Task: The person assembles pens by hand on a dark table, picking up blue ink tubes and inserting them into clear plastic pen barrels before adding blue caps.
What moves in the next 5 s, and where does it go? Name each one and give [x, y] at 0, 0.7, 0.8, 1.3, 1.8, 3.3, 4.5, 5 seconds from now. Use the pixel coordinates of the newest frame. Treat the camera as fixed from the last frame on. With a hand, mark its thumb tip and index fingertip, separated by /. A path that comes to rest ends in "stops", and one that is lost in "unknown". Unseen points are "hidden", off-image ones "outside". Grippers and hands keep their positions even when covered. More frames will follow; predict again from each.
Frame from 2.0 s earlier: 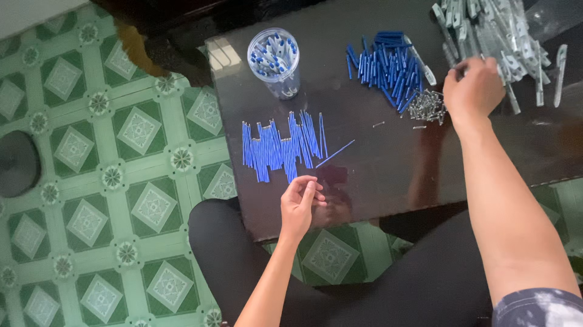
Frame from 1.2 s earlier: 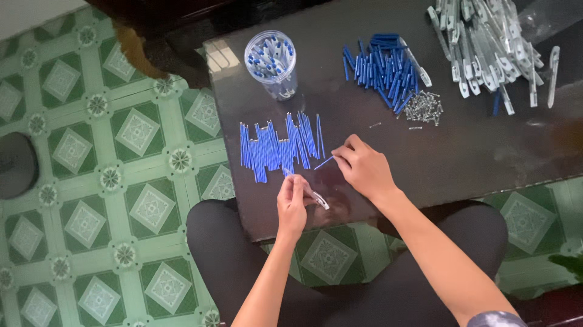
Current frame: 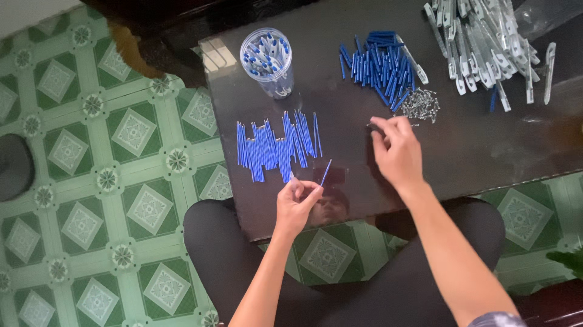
clear pen barrel: [296, 186] [298, 186] [297, 186] [296, 185] [280, 185] [296, 185] [283, 183] [296, 184]
thin blue ink tube: [323, 178] [331, 183] [330, 184] [328, 184] [322, 203] [311, 186] [301, 185] hidden
small metal spring: [371, 124] [345, 168] [345, 168] [336, 174] hidden hidden hidden hidden
blue pen cap: hidden hidden hidden hidden hidden [385, 99] [325, 187] [326, 188]
left hand: [319, 189]/[300, 199] [326, 193]/[302, 201] [326, 193]/[303, 201] [323, 191]/[300, 199] [271, 177]/[280, 180] [299, 188]/[292, 184] [287, 187]/[280, 182] [300, 188]/[294, 182]
right hand: [374, 133]/[370, 122] [350, 164]/[349, 156] [352, 162]/[351, 155] [338, 174]/[342, 160] [321, 204]/[316, 201] [381, 104]/[387, 99] [333, 189]/[331, 187] [328, 193]/[325, 190]

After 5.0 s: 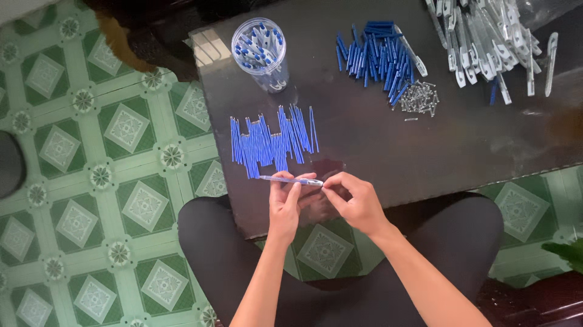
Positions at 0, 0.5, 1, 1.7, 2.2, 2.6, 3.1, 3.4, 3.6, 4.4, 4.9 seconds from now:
clear pen barrel: [291, 180] [319, 141] hidden hidden hidden hidden hidden hidden hidden hidden hidden
blue pen cap: [322, 184] [344, 130] hidden hidden hidden hidden hidden hidden hidden hidden hidden
clear pen barrel: hidden hidden hidden [459, 43] [313, 185] [309, 186] [301, 185] stops
small metal spring: [411, 119] [411, 119] [411, 119] [411, 119] [411, 119] [409, 125] [321, 186] hidden hidden hidden hidden
thin blue ink tube: hidden hidden hidden hidden hidden hidden hidden [314, 130] [318, 132] [346, 165] [331, 199]
left hand: [296, 184]/[290, 178] [316, 189]/[310, 169] [311, 186]/[316, 177] [311, 187]/[315, 180] [312, 185]/[319, 184] [308, 186]/[316, 188] [319, 191]/[320, 188] [313, 187]/[317, 192] [311, 187]/[316, 193] [312, 187]/[315, 189] [313, 187]/[318, 183]
right hand: [324, 190]/[322, 186] [332, 140]/[330, 132] [306, 64]/[291, 41] [460, 73]/[466, 75] [349, 167]/[345, 162] [413, 130]/[412, 128] [323, 194]/[319, 185] [319, 143]/[316, 137] [324, 148]/[326, 143] [350, 172]/[356, 176] [343, 210]/[344, 209]

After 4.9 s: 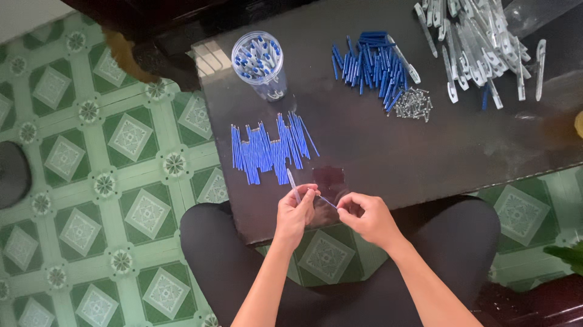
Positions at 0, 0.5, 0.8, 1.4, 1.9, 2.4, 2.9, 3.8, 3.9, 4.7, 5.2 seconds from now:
clear pen barrel: [294, 188] [305, 192] [296, 188] [303, 186] [307, 190] [289, 186] [285, 186] [275, 173] [277, 173] [299, 178] [313, 187]
thin blue ink tube: [328, 202] [331, 205] [328, 203] [322, 208] [322, 202] [310, 200] [310, 197] [304, 188] [303, 187] hidden hidden
blue pen cap: hidden hidden hidden hidden hidden [362, 89] [355, 172] [334, 200] [332, 199] [330, 197] [335, 206]
left hand: [310, 190]/[315, 186] [324, 199]/[327, 193] [298, 188]/[312, 177] [301, 183]/[311, 170] [317, 197]/[314, 181] [302, 192]/[294, 179] [299, 189]/[291, 177] [290, 177]/[282, 162] [293, 178]/[284, 163] [314, 185]/[307, 173] [328, 195]/[325, 190]
right hand: [339, 212]/[340, 212] [338, 211]/[338, 210] [337, 214]/[333, 211] [333, 219]/[329, 215] [331, 207]/[333, 204] [356, 97]/[359, 88] [358, 184]/[359, 172] [344, 207]/[338, 201] [342, 206]/[336, 200] [334, 203]/[332, 197] [327, 209]/[332, 208]

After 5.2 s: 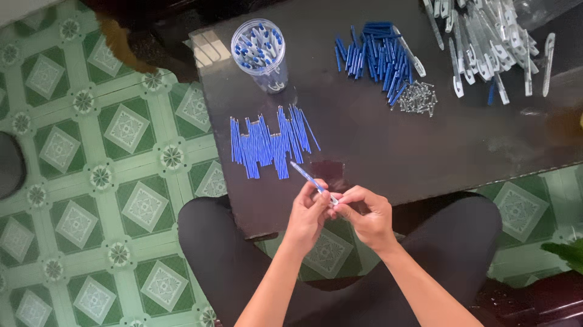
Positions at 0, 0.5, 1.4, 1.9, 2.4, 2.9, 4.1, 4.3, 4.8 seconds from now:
blue pen cap: [336, 203] [344, 186] hidden hidden hidden hidden hidden hidden hidden
clear pen barrel: hidden hidden hidden [429, 117] [286, 181] [307, 180] [305, 183] [306, 183] [310, 185]
thin blue ink tube: [311, 132] [311, 132] [311, 132] [311, 132] [310, 131] [319, 178] [325, 185] [326, 185] [331, 188]
small metal spring: hidden hidden hidden hidden hidden hidden [373, 155] [375, 163] [344, 172]
left hand: [329, 191]/[326, 186] [335, 190]/[331, 175] [321, 191]/[328, 187] [331, 175]/[336, 171] [288, 179]/[296, 176] [324, 184]/[324, 183] [329, 196]/[324, 193] [329, 194]/[325, 192] [334, 199]/[327, 194]
right hand: [328, 206]/[334, 205] [330, 192]/[331, 184] [410, 81]/[406, 70] [430, 116]/[437, 118] [312, 138]/[315, 136] [323, 199]/[327, 202] [378, 159]/[374, 156] [379, 167]/[377, 165] [349, 176]/[342, 164]

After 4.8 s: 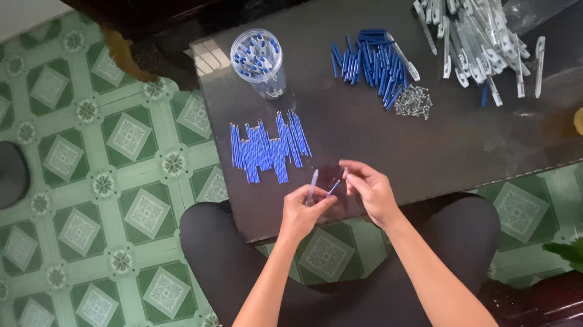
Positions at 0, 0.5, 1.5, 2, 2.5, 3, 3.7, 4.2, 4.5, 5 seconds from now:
clear pen barrel: [312, 187] [311, 188] [289, 181] [280, 171] [282, 173] [297, 181] [299, 190] [303, 189] [300, 190] [288, 182]
thin blue ink tube: [332, 190] [329, 192] [316, 188] [307, 199] [308, 202] [313, 194] hidden hidden hidden hidden
small metal spring: [344, 174] [333, 186] [316, 177] hidden hidden hidden hidden hidden hidden hidden
blue pen cap: hidden hidden hidden hidden hidden hidden hidden [358, 102] [367, 136] [327, 199]
left hand: [335, 200]/[328, 195] [334, 199]/[328, 194] [295, 180]/[304, 175] [277, 171]/[288, 159] [281, 174]/[292, 162] [298, 182]/[303, 170] [300, 195]/[305, 188] [302, 192]/[308, 187] [300, 192]/[306, 187] [289, 185]/[295, 178]
right hand: [349, 178]/[342, 166] [335, 188]/[333, 180] [316, 204]/[315, 193] [318, 216]/[312, 208] [321, 216]/[312, 209] [320, 201]/[319, 189] [356, 87]/[358, 77] [363, 112]/[366, 113] [371, 142]/[373, 141] [334, 204]/[329, 201]

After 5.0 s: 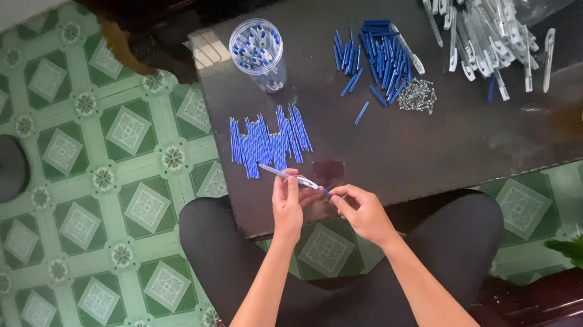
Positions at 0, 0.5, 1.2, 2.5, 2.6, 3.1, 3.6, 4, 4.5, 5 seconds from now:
clear pen barrel: [289, 176] [297, 175] [306, 182] hidden hidden hidden hidden hidden hidden hidden
clear pen barrel: [453, 44] [453, 44] [453, 44] [451, 43] [450, 45] [294, 186] [288, 191] stops
thin blue ink tube: hidden hidden hidden hidden hidden hidden [309, 136] [310, 134] [337, 176] [335, 192]
left hand: [290, 179]/[296, 172] [301, 177]/[308, 170] [310, 185]/[317, 181] [312, 189]/[316, 183] [313, 189]/[316, 183] [300, 181]/[311, 180] [286, 181]/[299, 183] stops
right hand: [335, 199]/[330, 195] [335, 200]/[327, 201] [337, 199]/[335, 192] [449, 60]/[458, 65] [451, 68]/[456, 75] [312, 206]/[316, 202] [328, 184]/[325, 166] [315, 150]/[308, 136] [340, 185]/[334, 177] [339, 199]/[335, 178]

